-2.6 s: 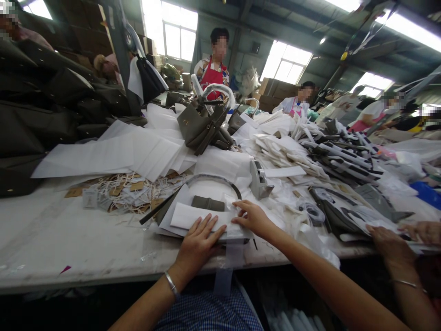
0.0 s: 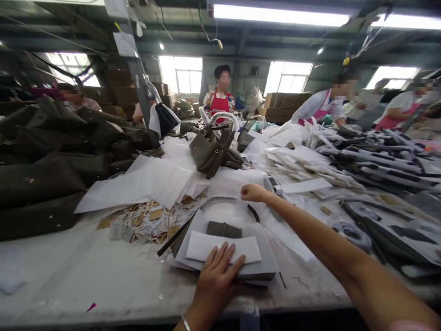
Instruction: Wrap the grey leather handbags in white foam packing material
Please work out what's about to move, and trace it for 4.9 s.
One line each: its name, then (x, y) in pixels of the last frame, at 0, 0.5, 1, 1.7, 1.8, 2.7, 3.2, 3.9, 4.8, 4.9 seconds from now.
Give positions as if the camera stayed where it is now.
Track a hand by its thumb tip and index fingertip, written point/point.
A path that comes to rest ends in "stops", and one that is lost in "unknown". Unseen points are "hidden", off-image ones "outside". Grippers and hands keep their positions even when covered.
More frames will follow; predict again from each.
translucent white wrapping strip: (250, 239) (248, 237) (248, 233) (252, 264) (251, 265) (252, 277) (251, 274) (253, 279) (256, 280) (256, 283)
left hand: (242, 280)/(244, 257) (241, 277)/(245, 257) (239, 275)/(244, 256) (240, 278)/(243, 259) (239, 278)/(243, 259) (237, 277)/(252, 267) stops
right hand: (243, 197)/(242, 196) (241, 195)/(239, 193) (242, 187)/(240, 187) (256, 284)/(252, 279) (256, 287)/(251, 283) (236, 246)/(232, 229) (241, 238)/(245, 240) (269, 326)/(258, 305) outside (270, 311)/(260, 300)

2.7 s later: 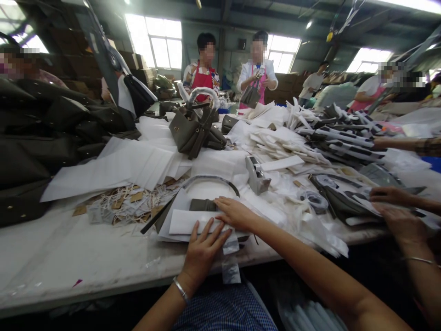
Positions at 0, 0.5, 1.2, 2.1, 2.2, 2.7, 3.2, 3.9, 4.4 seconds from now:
translucent white wrapping strip: (230, 239) (231, 238) (230, 240) (232, 240) (232, 242) (232, 233) (232, 232) (233, 258) (233, 239)
right hand: (217, 216)/(213, 203) (222, 210)/(227, 212) (241, 271)/(233, 258) (238, 298)/(233, 283) (242, 260)/(234, 254) (236, 249)/(230, 248) (250, 271)/(236, 264) (241, 284)/(227, 284) (241, 254)/(229, 257)

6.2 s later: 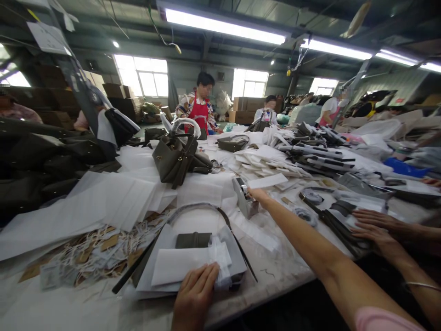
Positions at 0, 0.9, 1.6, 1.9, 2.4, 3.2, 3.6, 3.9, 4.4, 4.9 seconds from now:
piece of clear tape: (246, 189) (263, 219) (266, 204) (275, 204) (242, 256) (217, 251) (216, 248) (215, 246) (215, 243) (216, 241)
right hand: (245, 189)/(247, 193) (264, 214)/(262, 221) (265, 205)/(269, 208) (276, 206)/(276, 209) (242, 257)/(252, 257) (216, 255)/(220, 246) (216, 248)/(217, 246) (217, 246)/(218, 245) (217, 243)/(216, 240) (217, 239)/(216, 231)

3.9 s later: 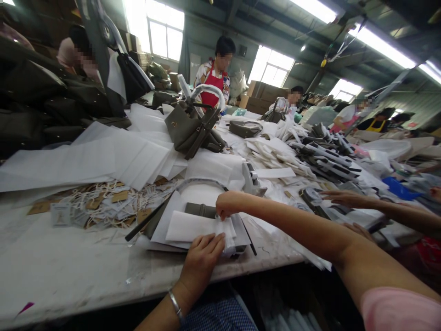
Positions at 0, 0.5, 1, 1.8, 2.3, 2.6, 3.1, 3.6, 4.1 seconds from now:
grey handbag with white foam padding: (197, 222) (198, 221) (199, 221) (199, 222) (200, 224) (206, 220) (211, 219) (206, 220) (174, 200)
translucent white wrapping strip: (226, 233) (225, 231) (226, 233) (224, 235) (228, 229) (233, 216) (239, 219) (228, 204) (183, 179)
left hand: (217, 249)/(225, 242) (218, 248)/(225, 241) (218, 247)/(225, 241) (219, 248)/(225, 243) (216, 251)/(225, 241) (200, 253)/(218, 237) (191, 251)/(204, 237) (193, 255)/(193, 234) (170, 239)/(145, 222)
right hand: (224, 219)/(224, 219) (223, 217)/(222, 214) (223, 213)/(221, 207) (216, 226)/(211, 207) (224, 257)/(219, 228) (243, 237)/(231, 225) (233, 257)/(232, 244) (207, 259)/(211, 226) (233, 225)/(229, 220)

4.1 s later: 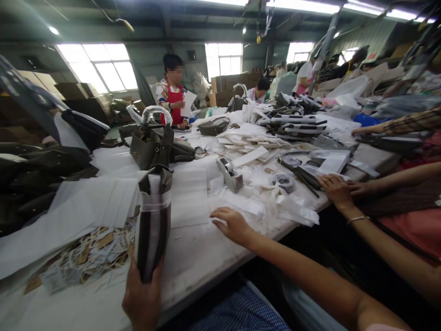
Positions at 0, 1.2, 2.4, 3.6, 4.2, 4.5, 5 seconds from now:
grey handbag with white foam padding: (153, 223) (156, 225) (159, 223) (159, 225) (161, 225) (158, 224) (162, 213)
translucent white wrapping strip: (155, 200) (157, 202) (161, 200) (162, 202) (164, 204) (161, 205) (166, 191)
translucent white wrapping strip: (219, 210) (231, 199) (213, 283) (208, 244) (206, 239) (202, 237) (202, 254)
left hand: (159, 259)/(131, 255) (158, 259)/(131, 254) (158, 260)/(135, 252) (154, 262)/(134, 255) (154, 262)/(133, 256) (153, 262)/(133, 257) (155, 254)/(134, 244)
right hand: (214, 223)/(209, 219) (236, 206)/(237, 197) (206, 269)/(202, 244) (181, 202)/(182, 201) (182, 203)/(181, 205) (191, 194)/(180, 196) (190, 242)/(186, 224)

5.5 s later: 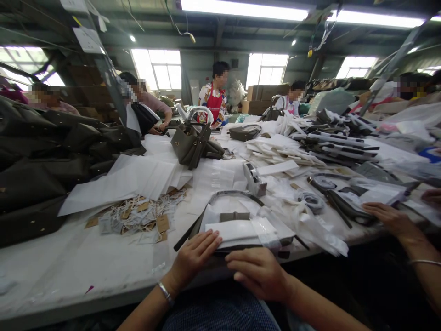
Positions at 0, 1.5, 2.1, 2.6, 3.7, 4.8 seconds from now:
translucent white wrapping strip: (266, 233) (259, 227) (259, 232) (257, 229) (257, 231) (261, 240)
translucent white wrapping strip: (222, 262) (210, 223) (216, 265) (215, 264) (213, 209) (206, 213)
right hand: (237, 276)/(225, 266) (210, 239)/(209, 240) (225, 287)/(217, 288) (219, 255)/(213, 237) (212, 183)/(212, 185) (208, 200)/(207, 201)

